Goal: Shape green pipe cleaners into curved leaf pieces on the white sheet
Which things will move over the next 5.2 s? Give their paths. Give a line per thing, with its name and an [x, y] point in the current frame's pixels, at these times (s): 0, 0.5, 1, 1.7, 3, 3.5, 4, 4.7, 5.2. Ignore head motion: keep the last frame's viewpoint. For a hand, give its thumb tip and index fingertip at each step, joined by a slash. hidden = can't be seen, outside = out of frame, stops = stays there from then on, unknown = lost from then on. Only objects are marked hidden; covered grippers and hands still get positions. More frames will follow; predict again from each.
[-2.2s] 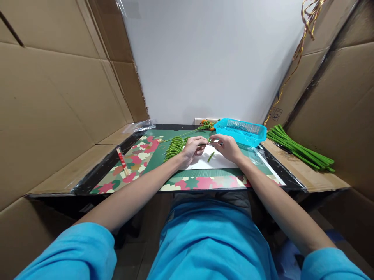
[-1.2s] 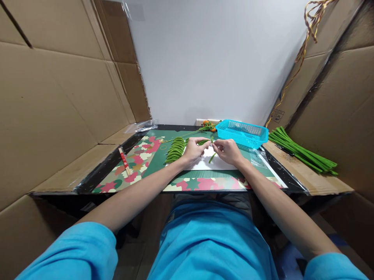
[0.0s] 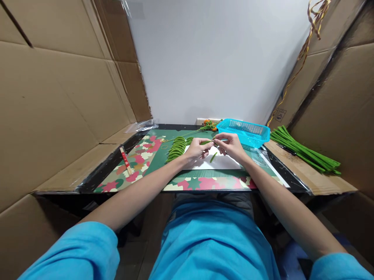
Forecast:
right hand: [214, 140]/[213, 141] [215, 144]/[211, 141] [213, 144]/[212, 144] [211, 141]/[220, 147] stops

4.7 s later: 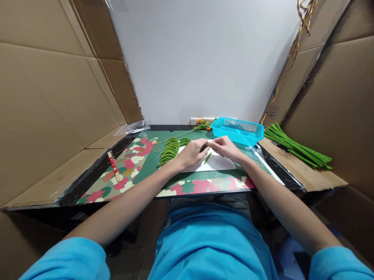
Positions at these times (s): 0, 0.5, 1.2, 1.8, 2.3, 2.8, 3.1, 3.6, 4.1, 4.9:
left hand: [210, 148]/[211, 151] [212, 146]/[206, 150] [209, 143]/[209, 150] [216, 146]/[212, 156] [215, 148]/[211, 156] [214, 146]/[211, 155] [212, 144]/[211, 152] [210, 148]/[205, 158] [213, 143]/[208, 150] [210, 143]/[207, 146]
right hand: [207, 142]/[216, 151] [207, 141]/[214, 150] [211, 135]/[214, 142] [210, 136]/[210, 142] [206, 141]/[206, 142] [209, 139]/[206, 139] [210, 137]/[208, 138] [207, 143]/[204, 143] [209, 142]/[204, 139] [211, 145]/[205, 143]

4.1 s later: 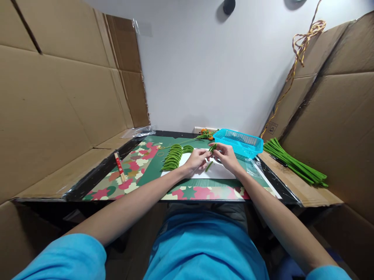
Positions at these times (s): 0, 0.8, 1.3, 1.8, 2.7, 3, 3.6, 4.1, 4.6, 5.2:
short green pipe cleaner piece: [213, 148] [211, 149] [212, 149] [210, 148] [211, 149] [212, 150] [211, 151] [211, 152] [209, 153] [208, 154]
right hand: [212, 150]/[208, 147] [214, 153]/[209, 151] [212, 152]/[211, 153] [213, 152]/[212, 153] [211, 150]/[213, 153] [210, 150]/[214, 154] [211, 148]/[214, 154] [213, 146]/[211, 151] [211, 150]/[207, 151] [210, 151]/[205, 150]

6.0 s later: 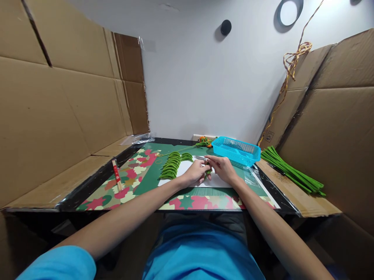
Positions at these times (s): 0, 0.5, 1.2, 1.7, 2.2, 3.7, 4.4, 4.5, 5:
left hand: [212, 166]/[211, 168] [210, 167]/[209, 170] [212, 164]/[209, 171] [213, 167]/[213, 167] [211, 164]/[210, 169] [214, 163]/[211, 170] [213, 163]/[211, 170] [213, 163]/[212, 168] [212, 161]/[214, 160]
right hand: [208, 160]/[204, 158] [208, 160]/[206, 166] [209, 160]/[209, 162] [210, 161]/[209, 163] [211, 161]/[210, 164] [210, 160]/[212, 165] [209, 161]/[212, 166] [210, 160]/[212, 165] [212, 157]/[214, 160]

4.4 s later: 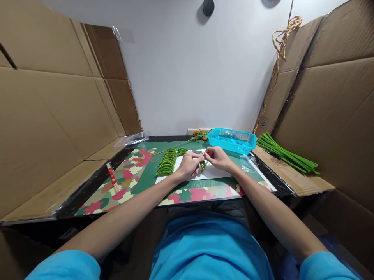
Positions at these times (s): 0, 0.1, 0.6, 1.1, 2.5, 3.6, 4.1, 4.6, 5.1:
short green pipe cleaner piece: [202, 163] [203, 163] [202, 152] [199, 150] [189, 164] [191, 159] [191, 158] [190, 157] [185, 153]
left hand: [208, 156]/[207, 163] [208, 155]/[208, 161] [206, 153]/[209, 153] [194, 150]/[195, 150] [185, 160]/[188, 161] [187, 162]/[191, 164] [189, 158]/[191, 158] [189, 158]/[191, 157] [181, 153]/[183, 153]
right hand: [204, 154]/[207, 158] [204, 153]/[207, 158] [207, 150]/[209, 152] [202, 155]/[204, 157] [192, 168]/[190, 169] [193, 161]/[192, 162] [192, 159]/[189, 158] [191, 157]/[189, 158] [193, 156]/[191, 155]

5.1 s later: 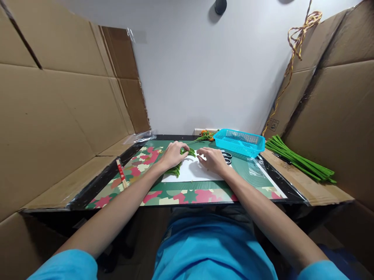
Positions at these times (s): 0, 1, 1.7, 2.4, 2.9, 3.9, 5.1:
short green pipe cleaner piece: [191, 152] [192, 154] [190, 155] [192, 155] [191, 160] stops
short green pipe cleaner piece: [211, 166] [211, 166] [211, 166] [211, 166] [211, 166] [207, 162] [216, 149]
left hand: [187, 152]/[189, 152] [186, 154]/[186, 154] [186, 153]/[186, 154] [189, 156]/[190, 154] [187, 160]/[186, 160] [186, 142]/[186, 146] [218, 150]/[215, 157]
right hand: [199, 156]/[197, 155] [210, 150]/[207, 152] [212, 150]/[210, 151] [212, 151]/[210, 152] [212, 152]/[209, 153] [212, 159]/[211, 160] [213, 146]/[211, 144]

